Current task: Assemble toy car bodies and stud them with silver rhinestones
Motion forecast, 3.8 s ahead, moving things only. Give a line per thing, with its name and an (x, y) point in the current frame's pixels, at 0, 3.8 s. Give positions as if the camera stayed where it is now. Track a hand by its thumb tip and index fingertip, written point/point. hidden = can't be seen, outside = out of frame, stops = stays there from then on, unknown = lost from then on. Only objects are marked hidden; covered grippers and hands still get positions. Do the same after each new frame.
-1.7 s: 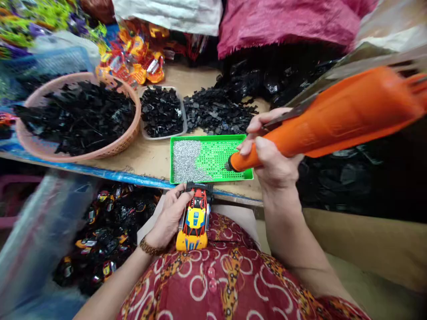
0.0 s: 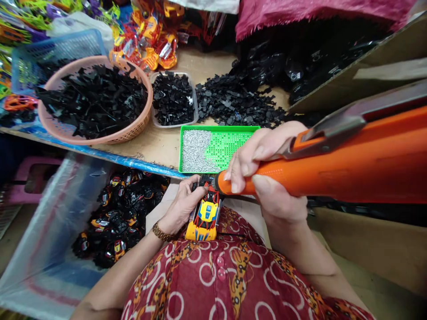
orange-yellow toy car body shell: (167, 52) (185, 50)
left hand: (210, 187)/(207, 186) (183, 33)/(180, 41)

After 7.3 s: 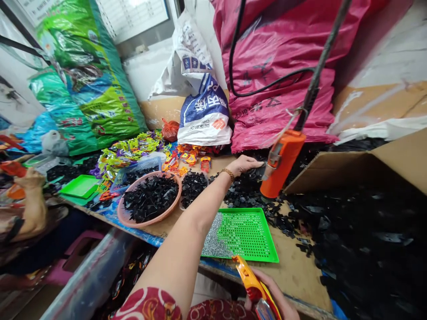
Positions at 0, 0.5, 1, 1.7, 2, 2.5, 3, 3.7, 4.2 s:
orange-yellow toy car body shell: hidden hidden hidden (234, 230) (241, 234) (255, 244) (254, 245) (253, 251) (239, 276)
black toy car chassis: hidden (267, 171) (227, 174) (215, 236) (228, 245) (248, 257) (247, 259) (243, 265) (232, 301)
left hand: (267, 166)/(255, 167) (271, 163)/(256, 167) (220, 166)/(229, 168) (214, 226)/(217, 209) (232, 241)/(229, 217) (251, 265)/(246, 234) (252, 265)/(246, 235) (260, 287)/(245, 237) (230, 278)/(238, 262)

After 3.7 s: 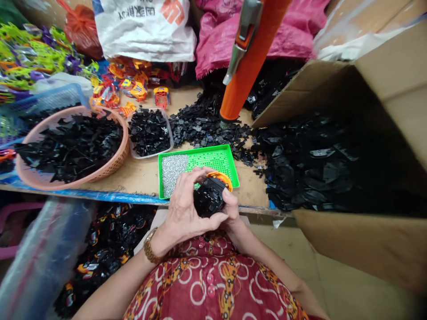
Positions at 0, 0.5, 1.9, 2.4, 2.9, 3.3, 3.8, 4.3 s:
orange-yellow toy car body shell: (219, 185) (205, 208) (195, 225) (196, 222) (202, 225) stops
black toy car chassis: (209, 198) (197, 229) (192, 238) (193, 234) (199, 237) stops
small black plastic bumper piece: hidden hidden hidden hidden hidden (240, 191) (250, 189) (250, 187)
left hand: (223, 211)/(210, 173) (195, 214)/(204, 197) (203, 210)/(207, 196) (199, 205)/(206, 196) (205, 207)/(218, 203) (205, 205)/(218, 204) (207, 207)/(219, 206) (209, 208)/(221, 208)
right hand: (223, 190)/(205, 172) (209, 205)/(190, 192) (279, 180)/(275, 174) (292, 177)/(287, 175) (244, 191)/(239, 188) (237, 194)/(245, 188) (249, 189)/(246, 189) (247, 189)/(246, 186)

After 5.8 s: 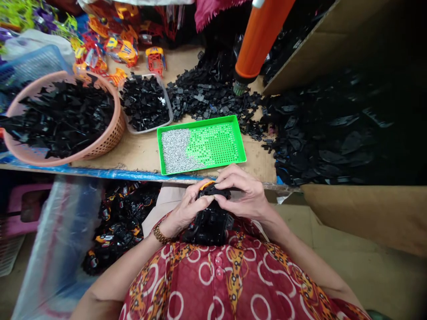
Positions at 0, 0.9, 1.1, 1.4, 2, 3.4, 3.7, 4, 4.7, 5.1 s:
orange-yellow toy car body shell: (207, 208) (210, 208) (213, 210) (214, 211) (219, 218) (207, 212) (209, 215) (210, 216) stops
black toy car chassis: (209, 222) (212, 225) (214, 227) (215, 229) (218, 236) (205, 221) (208, 227) (210, 231) stops
small black plastic bumper piece: (216, 190) (223, 193) (225, 194) (226, 197) (228, 203) (215, 192) (217, 196) (217, 199) stops
left hand: (212, 196)/(213, 184) (215, 191)/(211, 202) (217, 193)/(214, 204) (220, 196)/(217, 209) (222, 203)/(218, 218) unknown
right hand: (216, 194)/(217, 191) (220, 195)/(223, 195) (223, 198)/(228, 194) (225, 199)/(224, 196) (227, 212)/(235, 199) (228, 198)/(216, 186) (221, 205)/(221, 194) (220, 209)/(221, 192) (216, 214)/(224, 199) (224, 210)/(230, 200)

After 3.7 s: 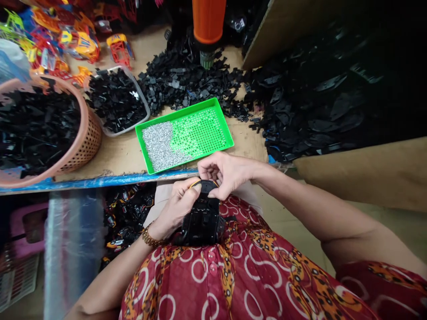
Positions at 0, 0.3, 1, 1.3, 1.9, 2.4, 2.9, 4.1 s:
orange-yellow toy car body shell: (200, 207) (202, 208) (201, 210) (203, 211) (195, 199) (191, 202) (184, 215) (200, 208)
black toy car chassis: (201, 219) (204, 222) (202, 226) (203, 225) (196, 206) (193, 204) (184, 223) (196, 225)
small black plastic bumper piece: (207, 187) (207, 189) (203, 192) (206, 190) (195, 166) (197, 168) (197, 175) (206, 194)
left hand: (203, 183)/(199, 198) (208, 192)/(203, 203) (209, 196)/(209, 203) (210, 194)/(209, 202) (202, 173)/(196, 183) (194, 165)/(191, 174) (199, 177)/(190, 189) (203, 204)/(213, 204)
right hand: (212, 195)/(210, 184) (211, 199)/(210, 182) (207, 204)/(215, 188) (215, 199)/(219, 188) (200, 182)/(212, 172) (199, 165)/(205, 173) (200, 186)/(206, 181) (213, 203)/(219, 189)

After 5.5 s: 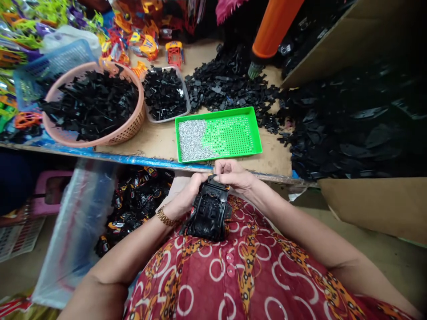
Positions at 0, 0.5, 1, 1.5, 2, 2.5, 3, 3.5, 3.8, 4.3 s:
orange electric screwdriver: (276, 25) (276, 25) (276, 25) (276, 25) outside outside (295, 27) (280, 43) (273, 52) (271, 57)
orange-yellow toy car body shell: (208, 206) (212, 199) (212, 203) (193, 182) (186, 185) (196, 181) stops
black toy car chassis: (208, 212) (212, 200) (212, 208) (193, 191) (187, 192) (196, 188) stops
small black plastic bumper piece: (216, 182) (216, 175) (216, 177) (197, 153) (187, 162) (198, 159) stops
right hand: (212, 180)/(221, 177) (215, 175)/(223, 174) (214, 170)/(221, 169) (282, 65)/(299, 62) (278, 4)/outside (254, 45)/(261, 15) (242, 59)/(252, 44) (236, 59)/(246, 51) (232, 64)/(243, 56) (232, 70)/(242, 59)

